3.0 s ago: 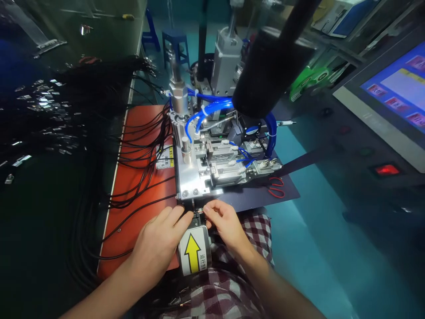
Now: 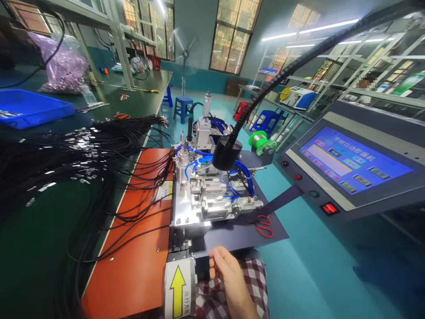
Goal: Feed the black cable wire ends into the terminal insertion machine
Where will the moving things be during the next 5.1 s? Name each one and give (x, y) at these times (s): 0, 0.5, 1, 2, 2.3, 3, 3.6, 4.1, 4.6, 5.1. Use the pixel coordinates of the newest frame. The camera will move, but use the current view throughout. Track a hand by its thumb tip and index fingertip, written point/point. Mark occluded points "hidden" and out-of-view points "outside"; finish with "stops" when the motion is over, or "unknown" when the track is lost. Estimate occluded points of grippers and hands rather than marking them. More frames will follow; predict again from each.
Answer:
black cable with stripped wire ends: hidden hidden hidden (173, 273) (115, 277) (116, 270) (116, 270) (116, 274) (122, 269) (125, 264)
right hand: (213, 247)/(210, 262) (213, 245)/(209, 258) (218, 253)/(216, 264) (189, 266)/(190, 270) (205, 255)/(202, 255) (197, 252)/(197, 256) (190, 255)/(191, 263) (188, 256)/(189, 267) (199, 251)/(192, 248) (193, 256)/(200, 266)

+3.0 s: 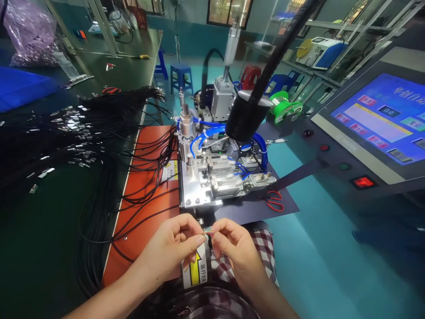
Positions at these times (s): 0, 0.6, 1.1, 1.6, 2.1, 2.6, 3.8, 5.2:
black cable with stripped wire ends: (125, 256) (125, 256) (127, 258) (131, 255) (133, 251) (130, 258) (130, 257) (128, 261)
left hand: (210, 235)/(200, 238) (207, 232)/(210, 235) (206, 229)/(202, 234) (213, 249)/(208, 250) (215, 252)/(206, 254) (208, 234)/(201, 239) (208, 232)/(208, 237) (210, 235)/(204, 241)
right hand: (211, 233)/(210, 235) (203, 236)/(205, 242) (201, 236)/(203, 246) (213, 232)/(205, 229) (207, 237)/(215, 247) (205, 240)/(209, 244) (211, 232)/(214, 238) (208, 232)/(209, 239)

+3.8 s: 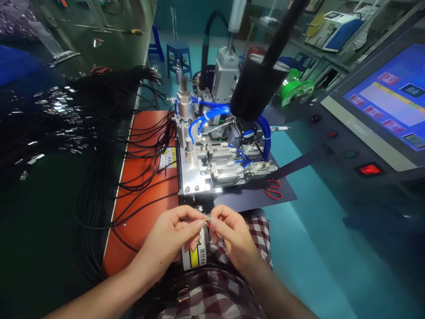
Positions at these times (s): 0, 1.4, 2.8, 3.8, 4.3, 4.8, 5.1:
left hand: (207, 219)/(206, 224) (209, 222)/(202, 228) (206, 217)/(200, 225) (206, 218)/(201, 226) (205, 217)/(203, 220) (193, 213)/(198, 215) (189, 216)/(202, 211)
right hand: (210, 220)/(213, 225) (207, 219)/(208, 226) (204, 220)/(206, 222) (205, 217)/(207, 223) (204, 216)/(205, 225) (207, 207)/(210, 213) (205, 205)/(207, 211)

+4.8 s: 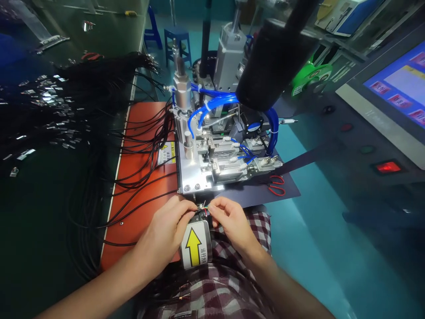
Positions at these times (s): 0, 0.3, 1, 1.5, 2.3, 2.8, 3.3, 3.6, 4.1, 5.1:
black cable with stripped wire ends: (121, 245) (125, 236) (130, 232) (129, 233) (130, 232) (129, 232) (127, 233) (128, 231) (127, 232) (125, 235)

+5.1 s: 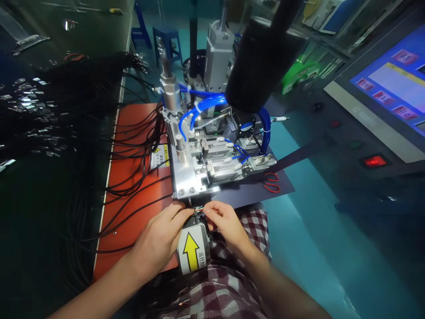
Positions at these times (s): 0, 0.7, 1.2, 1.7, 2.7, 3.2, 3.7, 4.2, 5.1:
black cable with stripped wire ends: (116, 249) (115, 249) (116, 249) (115, 250) (133, 214) stops
black cable with stripped wire ends: hidden hidden hidden hidden hidden hidden (125, 271) (109, 269) (110, 268)
left hand: (185, 221)/(195, 214) (183, 221)/(193, 213) (183, 225)/(197, 212) (179, 227)/(194, 214) (151, 239)/(154, 213) (127, 317)/(130, 304) (90, 293)/(91, 315) (199, 240)/(205, 231) (203, 231)/(206, 235)
right hand: (203, 206)/(204, 215) (201, 203)/(203, 210) (204, 200)/(203, 213) (199, 204)/(201, 212) (215, 209)/(212, 216) (225, 217)/(223, 226) (228, 219)/(226, 225) (206, 230)/(203, 224) (207, 230)/(211, 236)

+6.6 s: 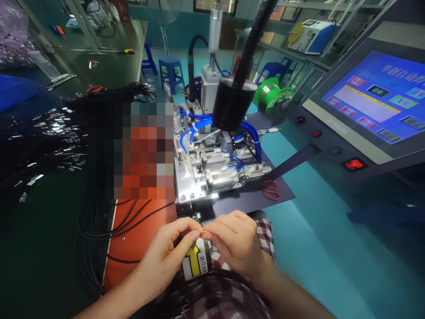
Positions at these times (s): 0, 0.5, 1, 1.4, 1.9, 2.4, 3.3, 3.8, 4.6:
left hand: (201, 231)/(204, 241) (202, 231)/(203, 243) (204, 232)/(205, 245) (204, 230)/(202, 240) (201, 226)/(203, 225) (201, 224)/(198, 230) (205, 230)/(202, 234) (202, 226)/(198, 234) (199, 225)/(195, 233)
right hand: (207, 233)/(205, 236) (205, 237)/(205, 234) (206, 241)/(208, 231) (219, 238)/(214, 236) (201, 230)/(203, 236) (202, 233)/(204, 236) (205, 226)/(208, 233) (204, 226)/(206, 230) (200, 231)/(203, 231)

